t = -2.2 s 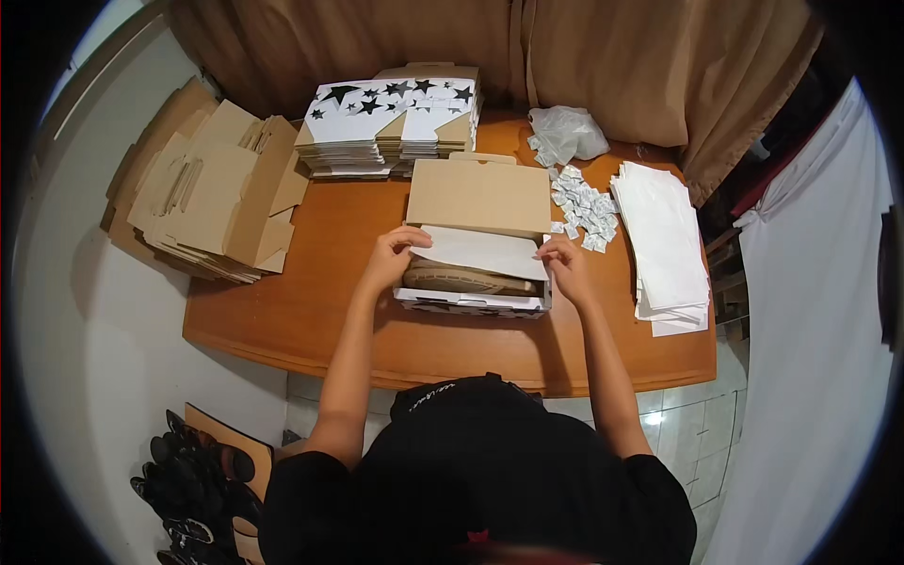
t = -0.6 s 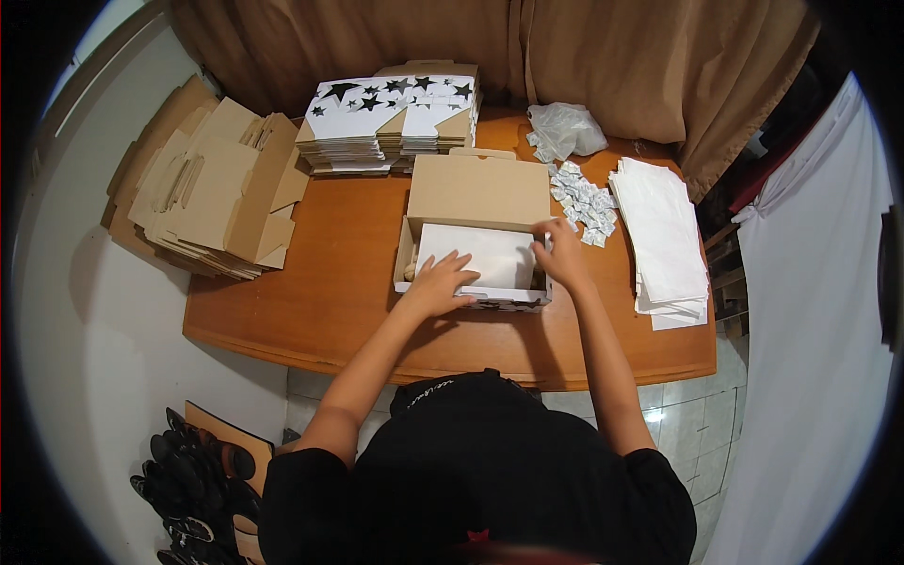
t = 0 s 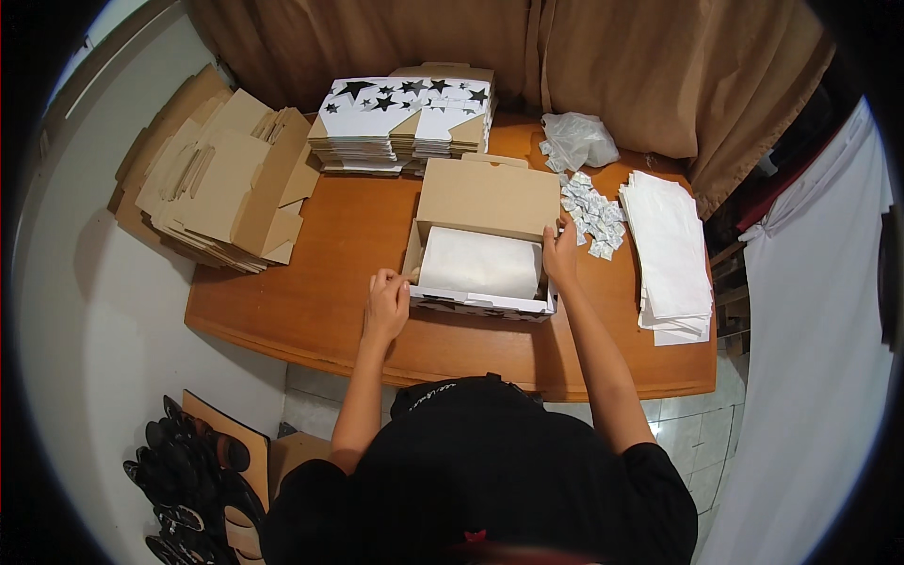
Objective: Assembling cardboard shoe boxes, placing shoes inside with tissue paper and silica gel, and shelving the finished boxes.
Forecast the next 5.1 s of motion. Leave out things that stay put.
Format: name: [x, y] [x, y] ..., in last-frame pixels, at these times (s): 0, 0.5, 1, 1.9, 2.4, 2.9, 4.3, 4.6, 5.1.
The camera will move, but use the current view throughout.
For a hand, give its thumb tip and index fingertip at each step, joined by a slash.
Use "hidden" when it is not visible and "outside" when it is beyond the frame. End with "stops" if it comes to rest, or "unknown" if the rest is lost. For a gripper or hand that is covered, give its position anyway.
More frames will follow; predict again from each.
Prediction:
left hand: [408, 285]/[406, 278] [418, 297]/[417, 290] [423, 284]/[415, 275] [512, 314]/[512, 293] [537, 318]/[541, 318] [499, 327]/[514, 311] [467, 335]/[476, 311] [463, 332]/[473, 309] [447, 300]/[453, 289]
right hand: [547, 227]/[562, 216] [553, 224]/[569, 210] [547, 265]/[566, 246] [557, 302]/[563, 293] [557, 295]/[564, 288] [555, 295]/[569, 281] [515, 304]/[521, 292] [515, 305]/[519, 296] [517, 307]/[516, 298]

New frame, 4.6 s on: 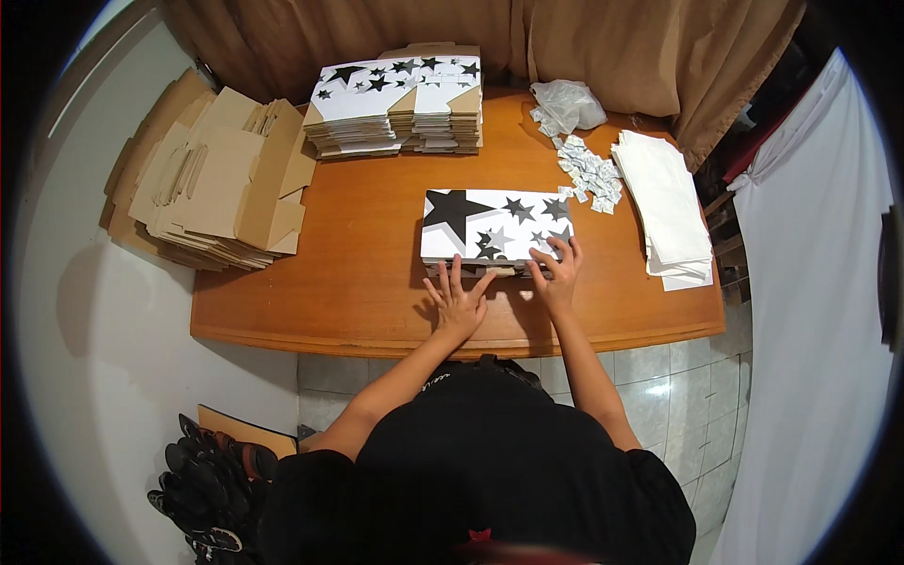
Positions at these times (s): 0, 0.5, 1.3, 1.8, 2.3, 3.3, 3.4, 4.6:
star-patterned shoe box: [497, 230] [498, 231] [498, 231] [499, 230] [492, 228] [364, 263] [354, 258] hidden
left hand: [483, 297]/[491, 271] [464, 267]/[470, 255] [483, 271]/[485, 263] [487, 268]/[485, 261] [490, 262]/[485, 254] [360, 339]/[341, 314] [349, 342]/[322, 313] unknown
right hand: [532, 263]/[535, 253] [532, 266]/[531, 256] [503, 267]/[505, 265] [504, 267]/[508, 266] [532, 217]/[547, 195] [413, 338]/[408, 274] [400, 338]/[395, 270] unknown

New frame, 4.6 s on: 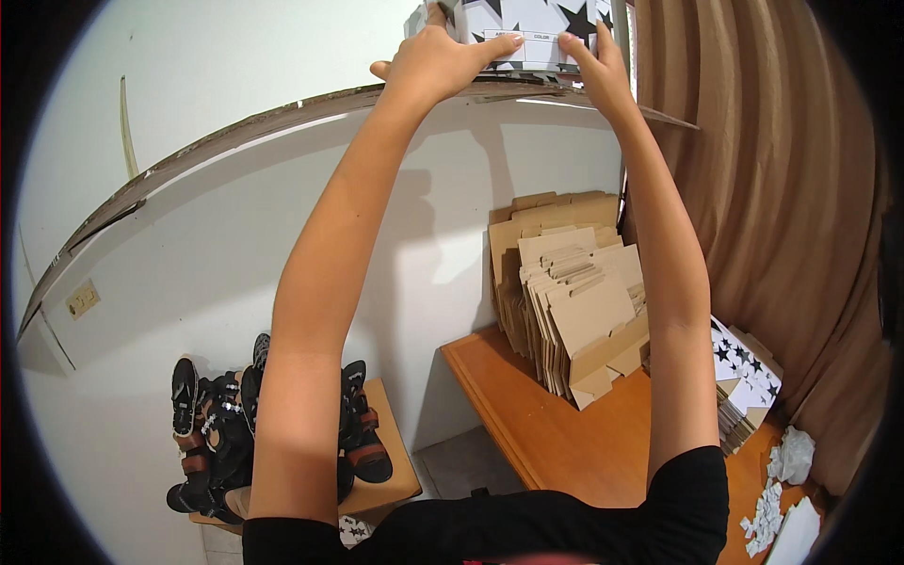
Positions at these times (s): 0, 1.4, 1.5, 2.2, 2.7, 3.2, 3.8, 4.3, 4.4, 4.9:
star-patterned shoe box: [530, 34] [510, 49] [507, 50] [526, 59] hidden hidden [577, 63] stops
star-patterned folding shoe box: [742, 370] [742, 370] [742, 370] [742, 370] [742, 370] [742, 370] [727, 360] [729, 357] [732, 358] [741, 376]
left hand: [525, 53]/[449, 18] [512, 64]/[453, 48] [510, 65]/[453, 51] [516, 80]/[464, 41] [507, 372]/[486, 335] [618, 441]/[607, 416] [705, 425]/[693, 415] [721, 405]/[716, 400] [726, 399]/[721, 398] [735, 405]/[734, 401]
right hand: [560, 34]/[572, 24] [587, 66]/[620, 72] [586, 65]/[621, 72] [580, 68]/[620, 66] [533, 243]/[544, 218] [634, 402]/[646, 391] [733, 417]/[747, 415] [734, 402]/[745, 405] [736, 403]/[746, 405] [709, 444]/[720, 449]

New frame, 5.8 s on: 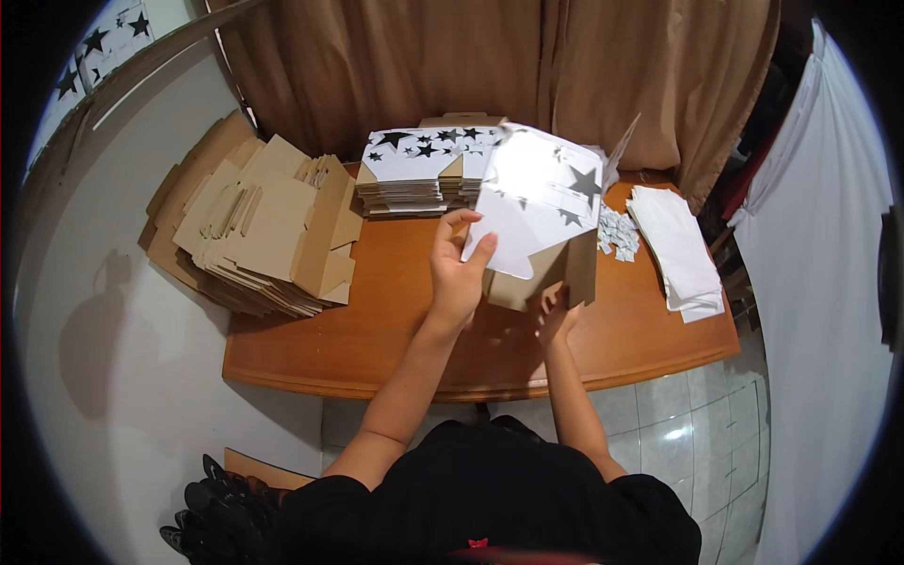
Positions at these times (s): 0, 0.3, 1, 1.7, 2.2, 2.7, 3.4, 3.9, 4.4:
star-patterned folding shoe box: [540, 209] [547, 229] [539, 291] [533, 293] [527, 297] [531, 297] [536, 306] [530, 308] [528, 302]
left hand: [488, 236]/[470, 215] [477, 289]/[471, 257] [445, 312]/[443, 320] [485, 311]/[455, 295] [492, 348]/[468, 309] [491, 337]/[465, 302] [519, 356]/[501, 315] [516, 358]/[493, 306] [470, 310]/[444, 293]
right hand: [562, 286]/[561, 283] [628, 287]/[632, 268] [592, 245]/[603, 236] [599, 293]/[607, 280] [583, 278]/[592, 255] [574, 311]/[580, 287] [597, 294]/[597, 281] [555, 308]/[579, 272] [545, 305]/[562, 265]

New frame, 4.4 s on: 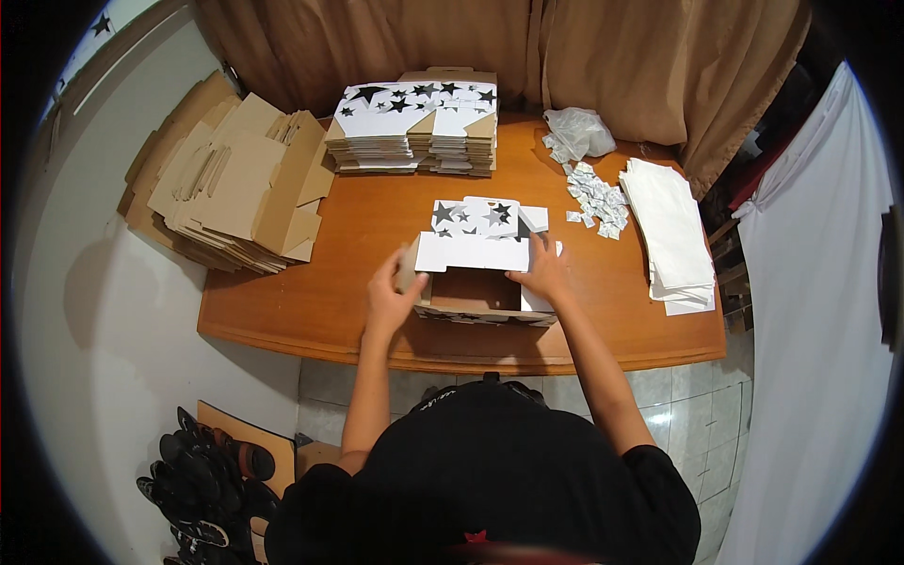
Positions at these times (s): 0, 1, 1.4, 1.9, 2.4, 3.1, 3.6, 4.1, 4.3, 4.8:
star-patterned folding shoe box: [484, 273] [487, 274] [487, 273] [485, 274] [473, 246] [480, 245] [494, 254] stops
left hand: [420, 276]/[397, 256] [457, 292]/[450, 278] [455, 278]/[425, 252] [441, 278]/[412, 259] [422, 268]/[393, 260] [526, 324]/[535, 302] [504, 256]/[513, 225] [568, 252]/[557, 224] [621, 278]/[619, 251] [638, 288]/[633, 266]
right hand: [511, 276]/[535, 234] [528, 252]/[548, 233] [521, 279]/[546, 243] [524, 277]/[537, 239] [524, 262]/[537, 231] [538, 260]/[534, 261] [563, 274]/[572, 264] [607, 288]/[621, 273] [647, 292]/[660, 281] [659, 285]/[662, 283]

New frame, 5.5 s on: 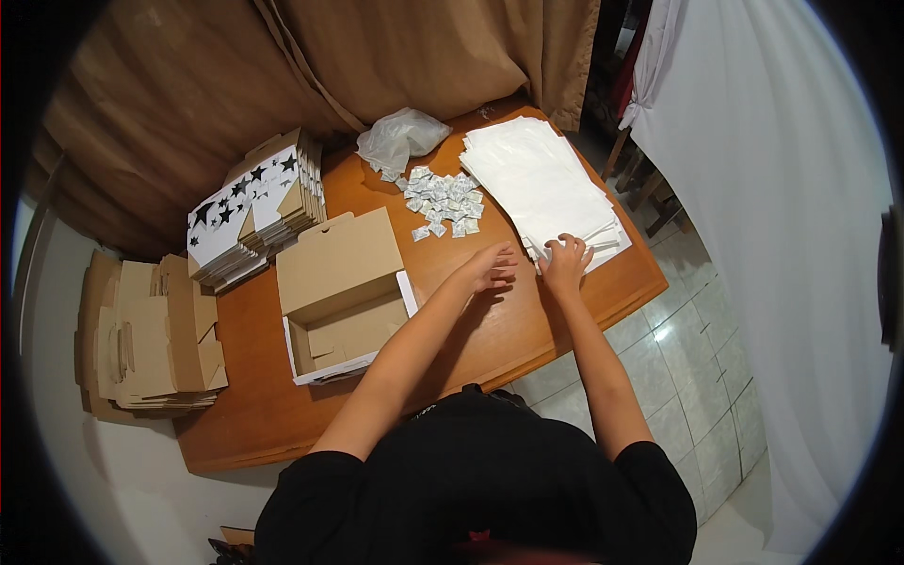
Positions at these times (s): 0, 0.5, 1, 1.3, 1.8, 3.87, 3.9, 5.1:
white tissue paper sheet: [540, 189] [539, 187] [537, 185] [527, 194] [526, 208] [497, 255] [493, 255] [353, 309]
white tissue paper sheet: [542, 186] [541, 184] [539, 181] [532, 191] [533, 206] [557, 236] [556, 232] [507, 213]
left hand: [508, 241]/[513, 252] [508, 243]/[512, 254] [505, 243]/[512, 253] [514, 245]/[521, 255] [519, 250]/[519, 254] [498, 232]/[495, 227] [492, 227]/[491, 220] [326, 328]/[316, 319]
right hand: [544, 260]/[550, 247] [552, 251]/[556, 250] [537, 253]/[546, 253] [532, 258]/[536, 259] [525, 272]/[529, 271] [592, 255]/[600, 257] [593, 252]/[601, 252] [376, 274]/[377, 248]

